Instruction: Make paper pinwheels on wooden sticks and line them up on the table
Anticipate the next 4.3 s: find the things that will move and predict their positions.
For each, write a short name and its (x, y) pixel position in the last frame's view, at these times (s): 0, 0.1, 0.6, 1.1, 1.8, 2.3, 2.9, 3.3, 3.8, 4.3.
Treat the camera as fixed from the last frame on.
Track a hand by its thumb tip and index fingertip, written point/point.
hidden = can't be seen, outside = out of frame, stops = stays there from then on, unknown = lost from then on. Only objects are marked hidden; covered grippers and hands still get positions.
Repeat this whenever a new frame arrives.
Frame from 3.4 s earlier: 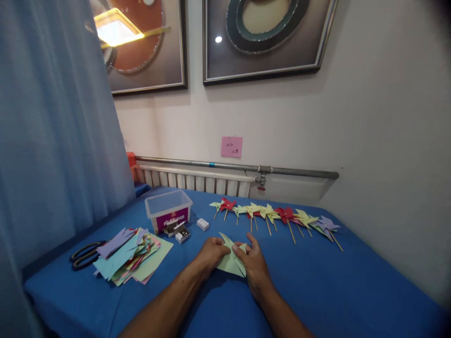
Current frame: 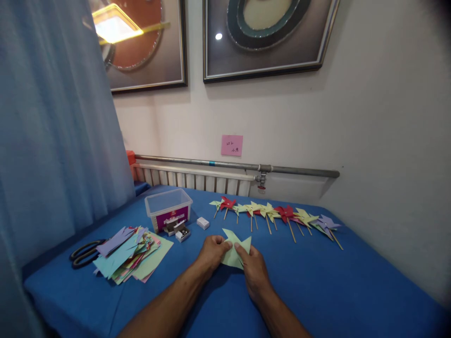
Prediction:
light green paper pinwheel: (235, 250) (235, 250) (234, 251) (232, 250) (224, 243) (229, 247) (232, 249) (233, 248) (228, 244) (225, 241)
left hand: (235, 242)/(226, 248) (235, 242)/(225, 248) (235, 247)/(227, 247) (230, 246)/(227, 246) (222, 239)/(221, 238) (230, 243)/(225, 243) (232, 246)/(227, 245) (232, 246)/(229, 246) (226, 240)/(224, 240) (223, 238)/(221, 237)
right hand: (234, 241)/(233, 242) (235, 241)/(233, 243) (233, 242)/(232, 242) (233, 241)/(231, 242) (232, 249)/(226, 243) (233, 241)/(235, 245) (232, 241)/(237, 238) (236, 237)/(233, 240) (238, 239)/(240, 229) (235, 244)/(233, 238)

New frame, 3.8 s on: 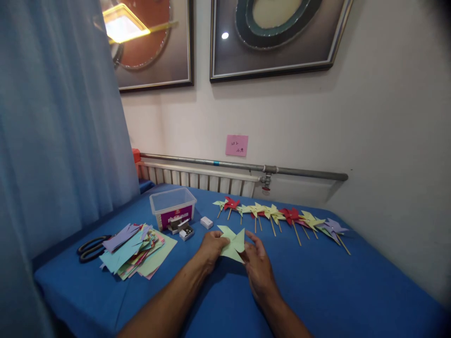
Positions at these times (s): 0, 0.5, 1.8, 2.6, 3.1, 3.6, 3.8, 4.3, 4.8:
light green paper pinwheel: (233, 244) (230, 241) (234, 250) (235, 251) (236, 248) (237, 252) (237, 252) (224, 238) (228, 237)
left hand: (231, 240)/(229, 240) (228, 238)/(225, 237) (234, 246)/(231, 247) (237, 247)/(232, 248) (237, 243)/(234, 244) (240, 249)/(232, 248) (239, 250)/(234, 247) (226, 234)/(221, 234) unknown
right hand: (243, 240)/(245, 230) (240, 245)/(238, 238) (239, 245)/(241, 252) (238, 247)/(241, 252) (239, 243)/(244, 231) (239, 244)/(243, 230) (238, 244)/(243, 229) (235, 255)/(227, 242) (235, 245)/(232, 248)

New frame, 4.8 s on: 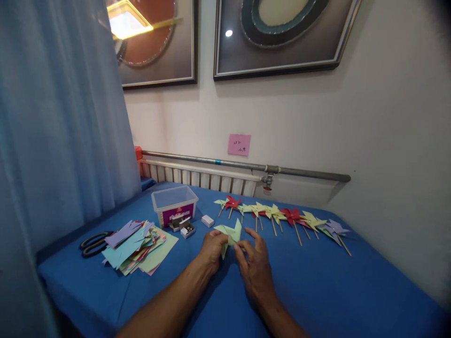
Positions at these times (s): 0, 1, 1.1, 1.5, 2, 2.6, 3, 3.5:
light green paper pinwheel: (230, 236) (234, 238) (233, 238) (238, 246) (241, 247) stops
right hand: (236, 244)/(233, 246) (238, 245)/(237, 254) (238, 245)/(238, 254) (239, 239)/(237, 238) (238, 241)/(239, 241) (239, 241)/(239, 241) (239, 241)/(239, 239) (238, 242)/(237, 243)

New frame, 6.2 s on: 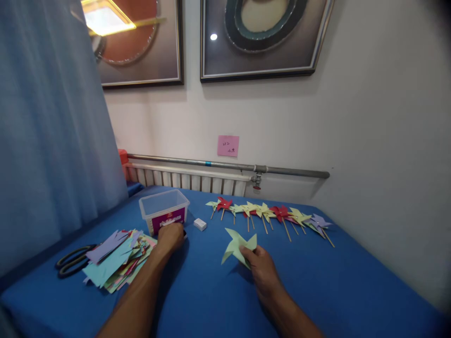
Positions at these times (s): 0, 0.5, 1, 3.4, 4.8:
left hand: (181, 234)/(179, 235) (179, 228)/(181, 229) (203, 249)/(207, 252) (234, 250)/(232, 254) (232, 253)/(232, 256)

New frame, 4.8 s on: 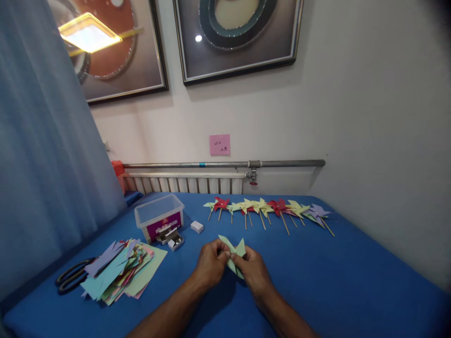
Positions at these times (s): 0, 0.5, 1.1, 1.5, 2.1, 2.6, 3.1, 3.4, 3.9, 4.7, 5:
left hand: (227, 253)/(228, 256) (226, 253)/(228, 255) (227, 250)/(224, 249) (226, 247)/(223, 245) (232, 250)/(227, 248) (232, 252)/(226, 253) (203, 237)/(201, 240) (201, 257)/(201, 257) (197, 243)/(198, 244) unknown

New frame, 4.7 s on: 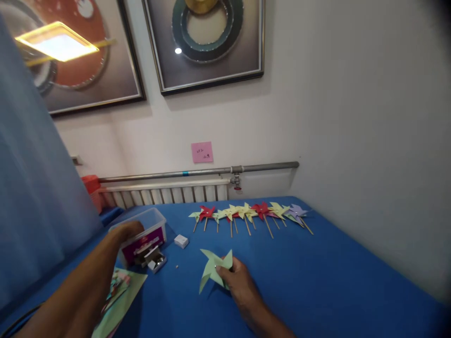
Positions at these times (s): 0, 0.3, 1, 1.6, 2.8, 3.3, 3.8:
light green paper pinwheel: (215, 269) (216, 268) (220, 263) (224, 259) stops
wooden stick: hidden hidden (189, 229) (204, 249) (212, 262) stops
small metal thumbtack: (216, 268) (216, 266) (220, 262) (224, 259) stops

